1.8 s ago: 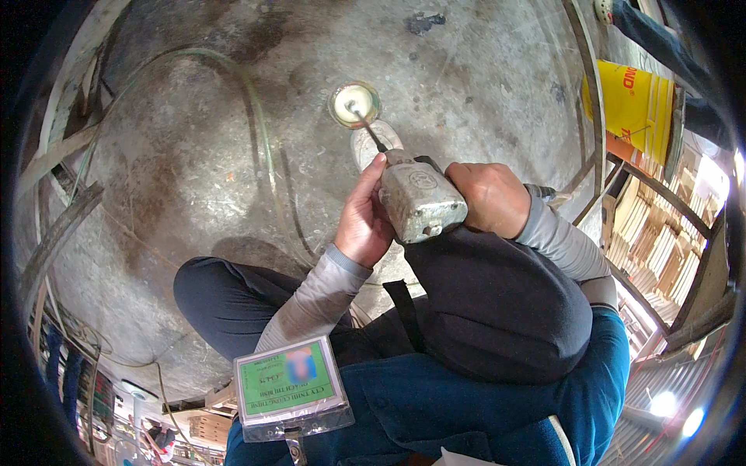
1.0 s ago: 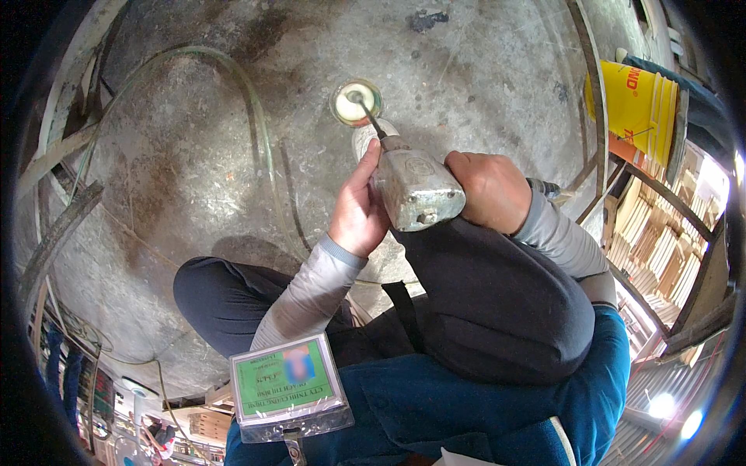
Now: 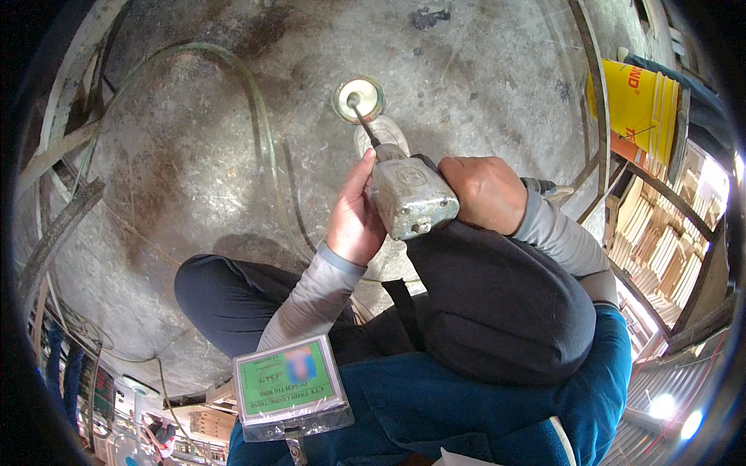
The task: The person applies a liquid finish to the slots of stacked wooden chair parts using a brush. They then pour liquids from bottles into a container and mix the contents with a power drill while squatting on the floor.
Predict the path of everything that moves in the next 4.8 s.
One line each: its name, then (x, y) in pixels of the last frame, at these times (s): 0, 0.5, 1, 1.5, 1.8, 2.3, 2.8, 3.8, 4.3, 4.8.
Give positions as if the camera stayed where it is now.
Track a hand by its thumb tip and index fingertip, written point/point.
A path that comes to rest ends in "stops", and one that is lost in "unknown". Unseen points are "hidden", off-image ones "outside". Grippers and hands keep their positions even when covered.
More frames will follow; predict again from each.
gray pneumatic drill: (410, 193) (419, 197) (409, 187) (422, 194) (424, 191) (423, 196) (421, 196) (431, 198) (441, 200) (446, 201)
T-shaped metal mixing rod: (362, 121) (369, 126) (365, 116) (376, 118) (376, 119) (370, 125) (367, 121) (376, 123) stops
left hand: (367, 156)/(391, 151) (374, 159)/(398, 156) (362, 148)/(390, 147) (373, 151)/(404, 154) (375, 150)/(408, 153) (372, 155)/(405, 156) (371, 157)/(400, 156) (376, 126)/(386, 129) (378, 126)/(394, 129) (382, 131)/(401, 133)
right hand: (450, 203)/(449, 177) (460, 204)/(459, 181) (447, 190)/(449, 173) (460, 199)/(462, 180) (461, 200)/(463, 179) (459, 204)/(461, 182) (458, 205)/(458, 180) (470, 206)/(471, 184) (476, 210)/(476, 187) (477, 214)/(474, 186)

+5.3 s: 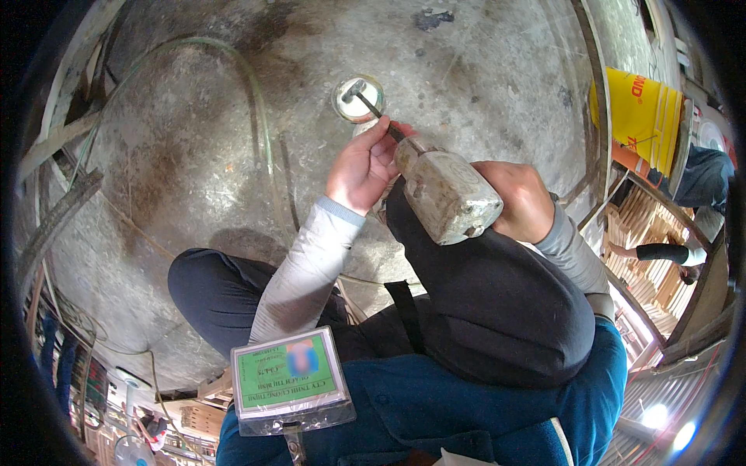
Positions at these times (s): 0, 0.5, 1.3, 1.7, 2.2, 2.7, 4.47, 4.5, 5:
gray pneumatic drill: (446, 195) (450, 190) (444, 83) (444, 87) (444, 87) (444, 87) hidden hidden hidden
T-shaped metal mixing rod: (371, 107) (366, 105) (352, 63) (389, 26) outside outside hidden hidden hidden
round glue cup with flat handle: (358, 99) (358, 99) (358, 99) (358, 99) (358, 99) (359, 105) outside outside outside
left hand: (380, 121)/(393, 125) (378, 112)/(382, 117) (370, 111)/(374, 111) (376, 118)/(371, 104) (332, 141)/(329, 141) (360, 151)/(348, 141) outside outside outside
right hand: (475, 206)/(468, 174) (471, 205)/(464, 168) (465, 111)/(473, 80) (387, 66)/(389, 80) (413, 27)/(413, 37) (379, 154)/(371, 140) outside/(511, 445) outside/(513, 455) outside

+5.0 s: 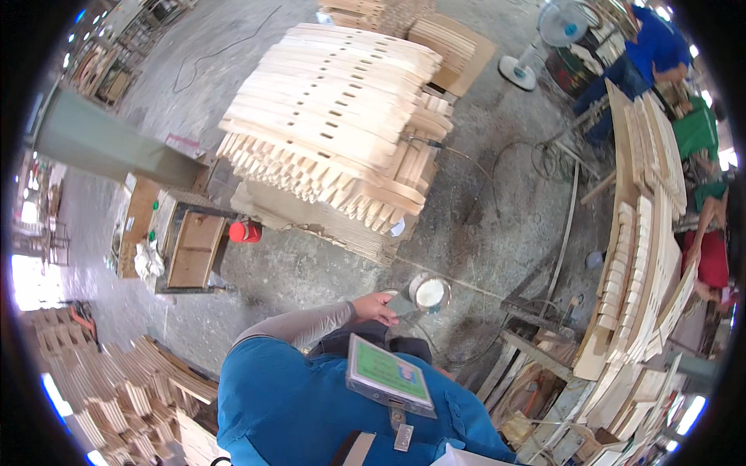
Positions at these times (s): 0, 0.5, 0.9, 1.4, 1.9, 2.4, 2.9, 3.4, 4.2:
round glue cup with flat handle: (429, 292) (339, 276) (465, 224) (639, 234) (658, 222) (639, 306) (628, 361) (625, 355) (616, 349)
left hand: (396, 314)/(402, 310) (337, 315)/(343, 304) (421, 267)/(426, 255) (592, 251)/(594, 246) (617, 223)/(616, 222) (611, 247)/(604, 249) (593, 268)/(586, 272) (565, 266)/(563, 264) (583, 281)/(578, 281)
right hand: (428, 371)/(431, 369) (449, 358)/(454, 355) (476, 296)/(475, 290) (598, 269)/(591, 261) (622, 224)/(622, 219) (613, 301)/(614, 300) (611, 352)/(610, 355) (606, 347)/(606, 348) (596, 341)/(597, 337)

